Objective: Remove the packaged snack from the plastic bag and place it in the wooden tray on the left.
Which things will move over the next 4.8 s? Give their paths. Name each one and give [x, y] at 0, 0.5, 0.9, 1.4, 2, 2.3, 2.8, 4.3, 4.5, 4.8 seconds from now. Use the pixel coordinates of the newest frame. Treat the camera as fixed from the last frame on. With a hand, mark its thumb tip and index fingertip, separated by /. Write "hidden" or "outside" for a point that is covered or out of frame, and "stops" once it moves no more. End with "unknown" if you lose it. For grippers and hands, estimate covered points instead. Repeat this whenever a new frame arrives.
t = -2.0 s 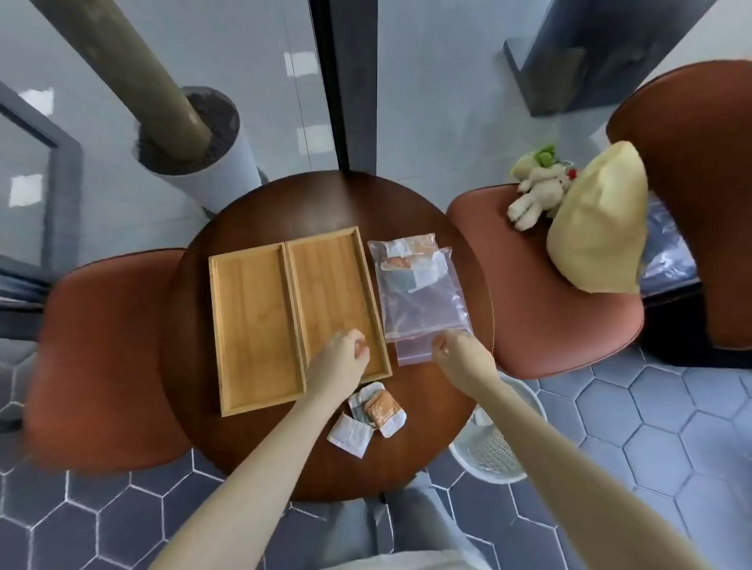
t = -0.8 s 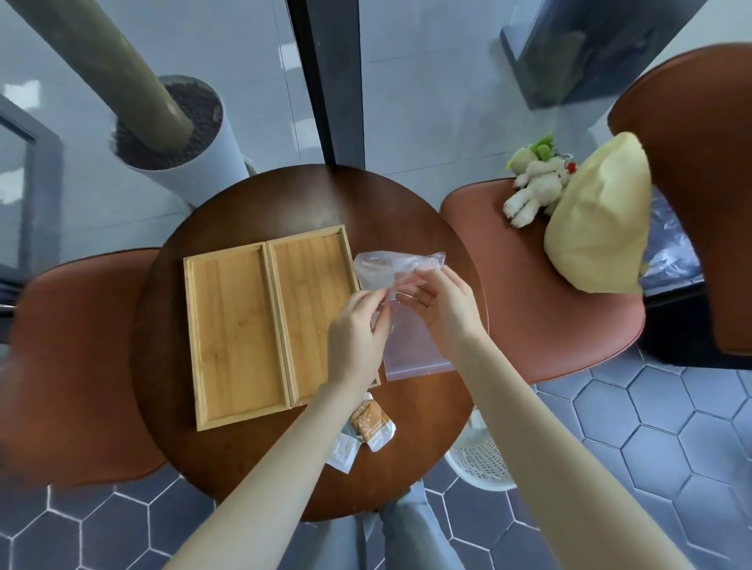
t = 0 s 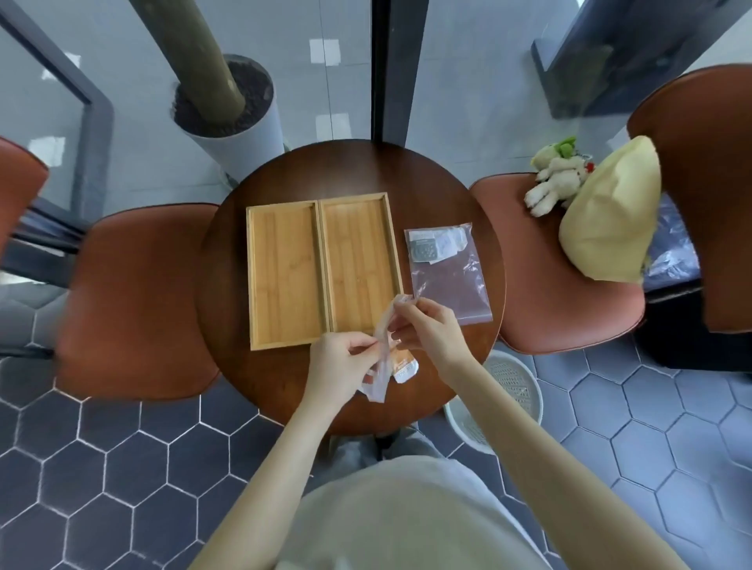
clear zip bag: [385, 347] [370, 359] [372, 357] [376, 360] [395, 345] [416, 307] [348, 272] [287, 247] [288, 243] [276, 246]
bunch of orange and white snack packets: hidden hidden hidden [378, 346] [393, 351] [401, 315] [403, 298] [301, 292] [295, 298] [295, 298]
left hand: [386, 341]/[384, 341] [377, 356]/[376, 355] [374, 352]/[376, 358] [334, 350]/[331, 353] [366, 323]/[365, 321] [370, 298]/[376, 295] [235, 291]/[272, 285] [307, 295]/[287, 269] [319, 283]/[284, 247] [268, 275]/[261, 251]
right hand: [395, 302]/[392, 316] [374, 348]/[367, 350] [381, 347]/[375, 350] [416, 338]/[413, 344] [419, 334]/[407, 346] [398, 316]/[387, 318] [386, 278]/[378, 282] [298, 229]/[297, 228] [286, 224]/[283, 220] [281, 217]/[280, 218]

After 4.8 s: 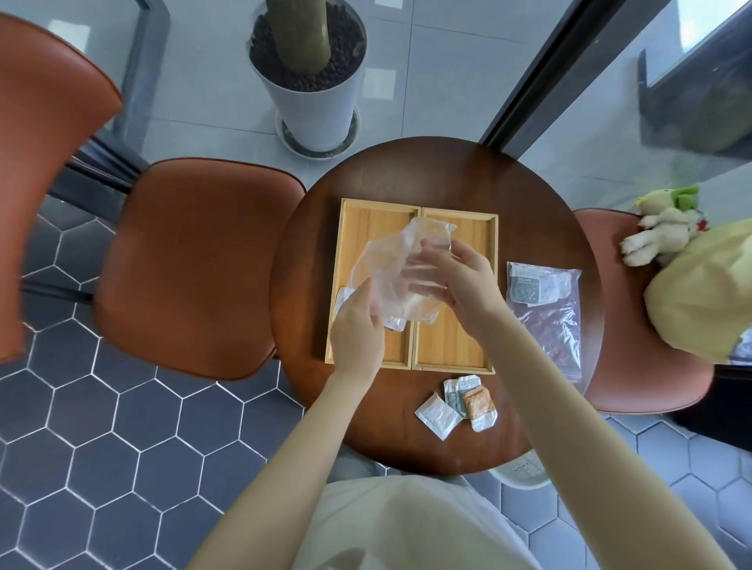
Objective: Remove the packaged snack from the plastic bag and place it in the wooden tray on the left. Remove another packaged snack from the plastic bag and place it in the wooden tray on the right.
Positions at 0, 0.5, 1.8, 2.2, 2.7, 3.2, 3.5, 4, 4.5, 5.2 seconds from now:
clear zip bag: [399, 273] [374, 268] [524, 251] [546, 244] [534, 247] stops
bunch of orange and white snack packets: [370, 308] [370, 308] [370, 308] [370, 308] [370, 308] [379, 301] [376, 297] [377, 293] stops
left hand: [377, 299]/[373, 269] [358, 295]/[369, 288] [501, 277]/[505, 241] [541, 276]/[525, 250] [517, 273]/[507, 261] [397, 316]/[379, 285] [400, 322]/[391, 286] [398, 321]/[388, 286] [452, 332]/[452, 327] [498, 384]/[511, 350]
right hand: [421, 248]/[418, 247] [426, 282]/[434, 266] [559, 278]/[567, 257] [583, 262]/[588, 256] [556, 266]/[557, 257] [426, 289]/[436, 279] [413, 284]/[416, 270] [416, 287]/[402, 265] [513, 327]/[510, 324] [555, 378]/[552, 361]

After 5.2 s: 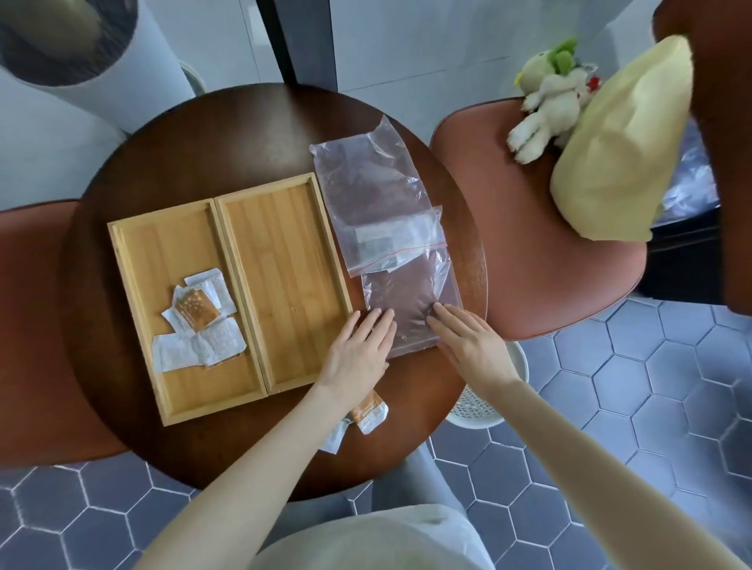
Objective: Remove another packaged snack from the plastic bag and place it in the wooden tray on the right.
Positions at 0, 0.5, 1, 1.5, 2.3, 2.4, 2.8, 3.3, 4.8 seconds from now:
clear zip bag: [408, 286] [407, 282] [314, 332] [191, 395] [194, 404] [193, 405] [206, 401] [232, 396] [328, 329]
bunch of green and white snack packets: [394, 241] [393, 262] [323, 342] [244, 390] hidden hidden hidden [238, 381] [383, 308]
left hand: [383, 368]/[387, 325] [390, 313]/[393, 296] [278, 309]/[279, 302] [177, 385]/[185, 380] [187, 396]/[201, 383] [188, 396]/[201, 386] [199, 399]/[209, 390] [200, 443]/[201, 458] [234, 337]/[239, 324]
right hand: [443, 339]/[435, 322] [435, 297]/[428, 274] [340, 300]/[343, 296] [207, 391]/[202, 382] [192, 412]/[189, 421] [192, 413]/[194, 417] [209, 399]/[214, 409] [289, 330]/[289, 323] [381, 304]/[387, 295]

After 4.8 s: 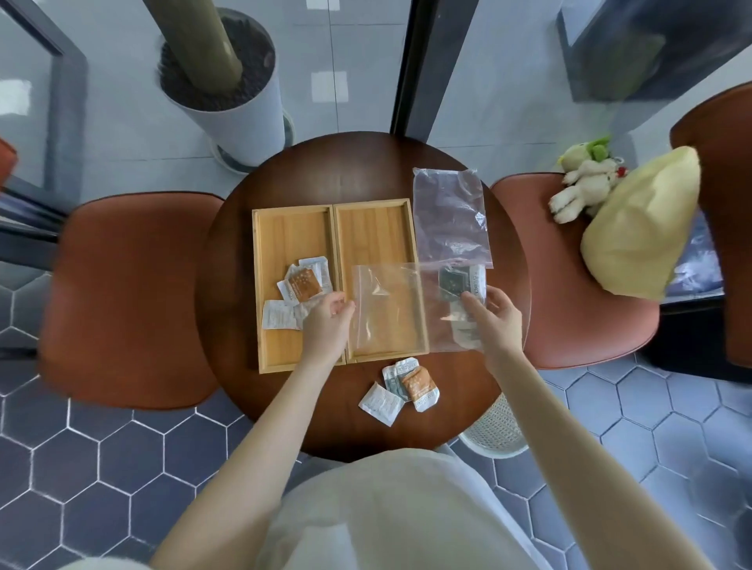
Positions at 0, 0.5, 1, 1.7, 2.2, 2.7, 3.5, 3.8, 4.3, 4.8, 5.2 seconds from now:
clear zip bag: [419, 308] [423, 293] [416, 273] [430, 272] [471, 283] [501, 277] [489, 274] [470, 232] [453, 223] stops
bunch of green and white snack packets: [462, 300] [410, 287] [401, 273] [395, 277] [397, 272] [388, 277] [377, 282] stops
left hand: [352, 300]/[349, 295] [393, 323]/[373, 285] [395, 322]/[379, 281] [397, 316]/[392, 277] [422, 309]/[419, 270] [414, 312]/[410, 275] [448, 279]/[427, 230] [439, 271]/[437, 273] [435, 259]/[429, 248] [435, 270]/[428, 247] [385, 291]/[378, 288]
right hand: [464, 294]/[468, 289] [460, 272]/[460, 265] [431, 258]/[428, 252] [444, 247]/[441, 246] [512, 270]/[506, 280] [532, 281]/[534, 276] [522, 237]/[510, 236] [486, 186]/[477, 187] [466, 210]/[461, 194] [461, 226]/[457, 201] [441, 278]/[438, 276]

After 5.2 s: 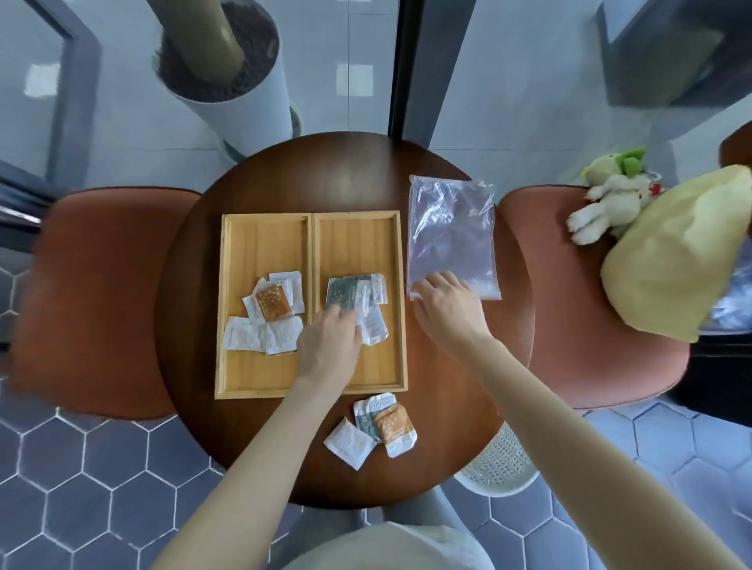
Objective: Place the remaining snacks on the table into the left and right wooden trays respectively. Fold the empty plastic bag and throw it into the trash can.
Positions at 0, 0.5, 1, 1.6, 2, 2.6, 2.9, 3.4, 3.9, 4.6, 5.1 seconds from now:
white snack packet: [350, 443] [350, 443] [352, 446] [310, 416] [254, 362] [250, 358] [251, 365] stops
orange snack packet: [395, 428] [395, 428] [393, 427] [337, 385] [285, 355] [281, 358] stops
green snack packet: [370, 415] [370, 415] [370, 415] [370, 415] [370, 415] [370, 415] [370, 415] [382, 414] [372, 394] [356, 349] [360, 347]
left hand: [358, 318]/[353, 313] [347, 433]/[338, 403] [344, 442]/[339, 418] [300, 418]/[294, 402] [242, 369]/[227, 355] [270, 377]/[264, 374] [341, 422]/[334, 414] [370, 433]/[357, 398] [350, 402]/[349, 392] [333, 351]/[325, 338] [344, 344]/[341, 334]
right hand: [426, 306]/[424, 303] [396, 425]/[399, 400] [394, 433]/[409, 417] [333, 393]/[338, 383] [291, 363]/[291, 349] [302, 367]/[302, 362] [378, 409]/[379, 406] [387, 420]/[402, 403] [381, 407]/[388, 398] [373, 348]/[379, 344] [375, 337]/[374, 336]

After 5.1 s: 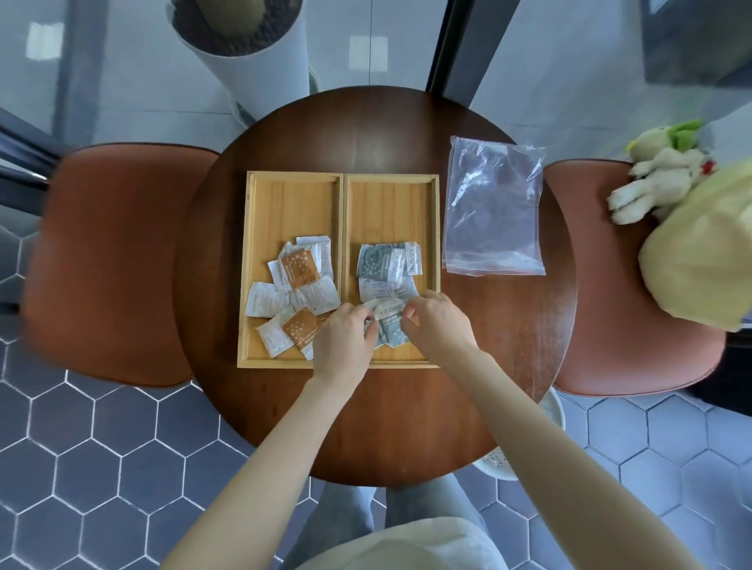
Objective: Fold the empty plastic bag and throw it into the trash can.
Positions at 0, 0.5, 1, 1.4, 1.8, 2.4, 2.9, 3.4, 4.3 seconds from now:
clear zip bag: [495, 206] [495, 206] [488, 211] [494, 205] [509, 203] [446, 296] [395, 319] [417, 360] [572, 456]
clear zip bag: [496, 209] [496, 209] [489, 213] [495, 207] [510, 206] [446, 298] [395, 322] [417, 363] [573, 459]
left hand: [376, 315]/[372, 306] [454, 224]/[446, 206] [465, 236]/[457, 197] [471, 235]/[459, 197] [458, 209]/[460, 204] [383, 253]/[361, 200] [353, 291]/[344, 275] [374, 380]/[373, 341] [524, 462]/[517, 452]
right hand: [408, 310]/[406, 310] [516, 223]/[513, 218] [519, 229]/[541, 213] [524, 210]/[523, 218] [534, 188]/[531, 198] [507, 261]/[528, 208] [468, 299]/[465, 292] [485, 329]/[468, 334] [614, 475]/[610, 468]

